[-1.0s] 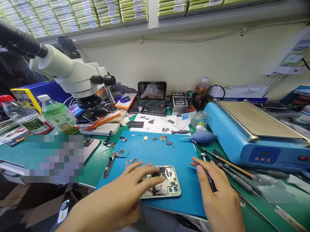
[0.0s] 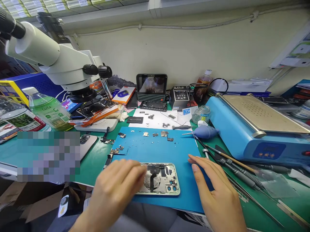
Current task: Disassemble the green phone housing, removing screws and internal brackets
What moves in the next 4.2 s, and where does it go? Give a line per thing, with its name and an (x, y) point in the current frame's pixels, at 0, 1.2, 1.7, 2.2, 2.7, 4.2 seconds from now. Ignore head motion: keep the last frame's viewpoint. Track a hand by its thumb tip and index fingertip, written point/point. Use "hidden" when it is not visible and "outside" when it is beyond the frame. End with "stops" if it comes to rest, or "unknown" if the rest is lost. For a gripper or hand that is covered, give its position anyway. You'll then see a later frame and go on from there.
gray precision screwdriver: (242, 177) (242, 177) (242, 177) (242, 177) (242, 177) (235, 167)
left hand: (142, 168)/(145, 169) (161, 173)/(164, 178) (162, 173)/(163, 179) (161, 172)/(165, 172) (165, 175)/(171, 173) (168, 193)/(173, 171)
right hand: (195, 166)/(189, 157) (190, 169)/(183, 160) (179, 175)/(172, 169) (180, 176)/(173, 170) (181, 175)/(173, 170) (237, 164)/(236, 167)

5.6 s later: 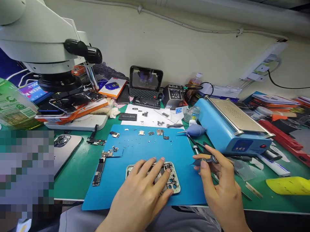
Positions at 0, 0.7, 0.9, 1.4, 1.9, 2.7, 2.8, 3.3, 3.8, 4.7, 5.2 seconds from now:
gray precision screwdriver: (205, 161) (206, 150) (189, 142) (173, 144) (191, 153) (197, 155) (196, 156) (194, 154) (201, 155) (206, 149) (193, 145)
left hand: (172, 187)/(172, 169) (169, 182)/(171, 169) (169, 179)/(172, 168) (168, 180)/(171, 170) (167, 176)/(172, 170) (171, 169)/(173, 170) (170, 166)/(170, 166) (168, 159)/(169, 162) (153, 141)/(154, 143) (156, 156)/(159, 158) (148, 156)/(153, 162)
right hand: (201, 162)/(205, 145) (200, 147)/(210, 136) (186, 140)/(189, 129) (171, 142)/(169, 144) (195, 145)/(196, 135) (200, 150)/(201, 139) (200, 150)/(200, 139) (197, 152)/(197, 140) (200, 152)/(205, 141) (201, 148)/(204, 147) (190, 143)/(192, 145)

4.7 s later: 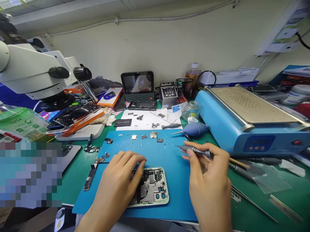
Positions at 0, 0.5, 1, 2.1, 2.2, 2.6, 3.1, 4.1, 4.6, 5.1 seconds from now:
gray precision screwdriver: (195, 151) (182, 146) (171, 152) (170, 153) (169, 153) (164, 155) (168, 155) (165, 161) (164, 161) (184, 153)
left hand: (141, 161)/(145, 163) (130, 162)/(135, 168) (144, 168)/(148, 159) (141, 158)/(146, 159) (140, 157)/(143, 160) (135, 157)/(139, 158) (139, 164)/(144, 158) (143, 176)/(148, 170) (143, 177)/(148, 170) (146, 176)/(152, 174)
right hand: (188, 150)/(194, 148) (178, 145)/(183, 147) (173, 145)/(181, 132) (167, 149)/(174, 139) (166, 149)/(174, 139) (162, 152)/(168, 142) (169, 153)/(175, 139) (167, 156)/(173, 140) (166, 155)/(170, 140) (180, 150)/(195, 134)

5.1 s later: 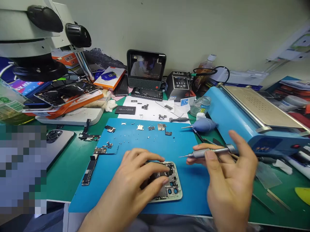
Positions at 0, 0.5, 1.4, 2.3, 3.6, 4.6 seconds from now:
gray precision screwdriver: (210, 152) (194, 160) (187, 158) (187, 158) (184, 157) (180, 158)
left hand: (162, 173)/(170, 170) (171, 182)/(175, 172) (169, 178)/(173, 170) (168, 178)/(175, 172) (147, 162)/(151, 177) (145, 158)/(153, 152)
right hand: (207, 149)/(223, 132) (184, 162)/(196, 148) (191, 162)/(193, 142) (192, 159)/(190, 145) (185, 159)/(182, 145) (183, 162)/(178, 149)

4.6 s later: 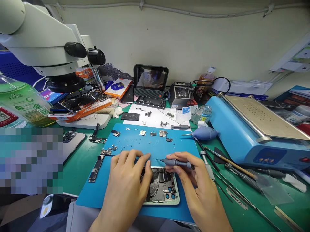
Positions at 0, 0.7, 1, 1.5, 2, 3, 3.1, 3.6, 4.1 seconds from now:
gray precision screwdriver: (177, 163) (185, 164) (183, 165) (184, 167) stops
left hand: (145, 161)/(152, 156) (158, 178)/(169, 177) (159, 178)/(164, 181) (159, 182)/(166, 185) (160, 182)/(166, 185) (159, 182)/(164, 187) (159, 182)/(164, 186) (162, 185)/(165, 189) (162, 186)/(166, 188)
right hand: (179, 167)/(175, 155) (194, 158)/(193, 143) (190, 161)/(190, 145) (190, 162)/(190, 145) (188, 162)/(188, 147) (186, 161)/(188, 148) (186, 162)/(188, 148) (187, 162)/(189, 149) (188, 160)/(189, 148)

